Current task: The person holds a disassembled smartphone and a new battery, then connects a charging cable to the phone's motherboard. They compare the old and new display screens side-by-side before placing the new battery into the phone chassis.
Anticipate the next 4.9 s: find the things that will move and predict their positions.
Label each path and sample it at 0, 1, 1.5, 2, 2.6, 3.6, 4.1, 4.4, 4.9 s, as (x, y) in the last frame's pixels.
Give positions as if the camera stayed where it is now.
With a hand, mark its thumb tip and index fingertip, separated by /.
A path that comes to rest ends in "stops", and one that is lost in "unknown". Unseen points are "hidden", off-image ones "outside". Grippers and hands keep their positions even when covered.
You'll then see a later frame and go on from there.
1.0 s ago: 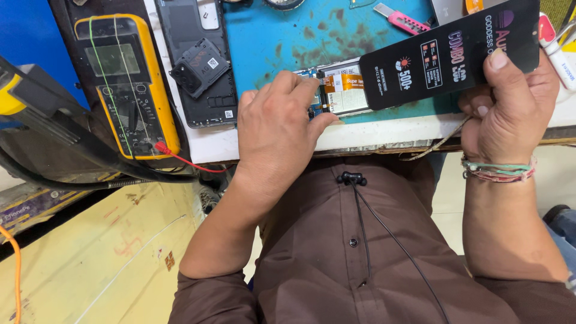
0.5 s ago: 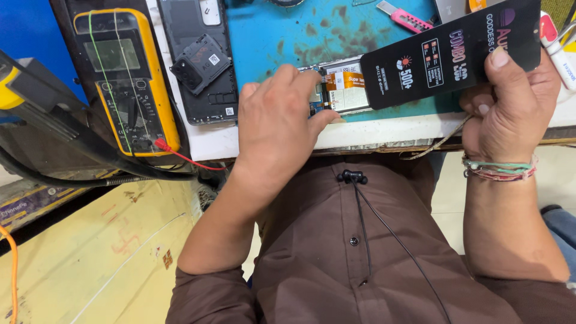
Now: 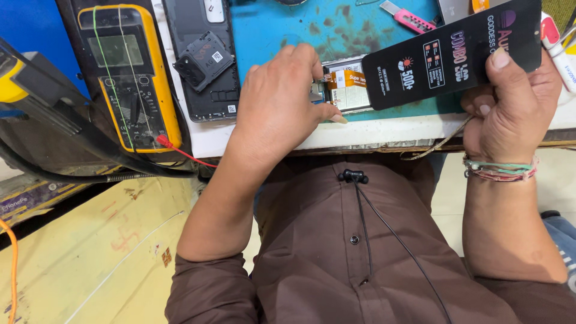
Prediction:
left hand: (339, 114)/(310, 73) (336, 113)/(311, 81) (336, 114)/(312, 83) (334, 116)/(315, 86) (337, 114)/(313, 84) (336, 112)/(317, 85) (338, 112)/(307, 78) (337, 111)/(307, 79) (334, 113)/(313, 85)

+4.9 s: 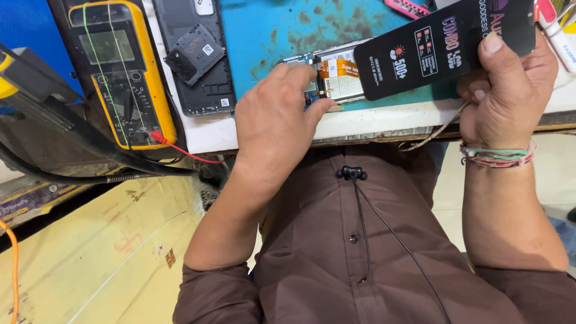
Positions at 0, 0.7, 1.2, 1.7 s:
black replacement phone screen with orange flex cable: (445, 42) (445, 44) (445, 45) (466, 35)
left hand: (332, 105)/(310, 77) (331, 104)/(310, 76) (335, 104)/(304, 78) (359, 117)/(310, 43)
right hand: (494, 37)/(491, 39) (493, 37)/(489, 38) (492, 38)/(488, 39) (525, 34)/(512, 40)

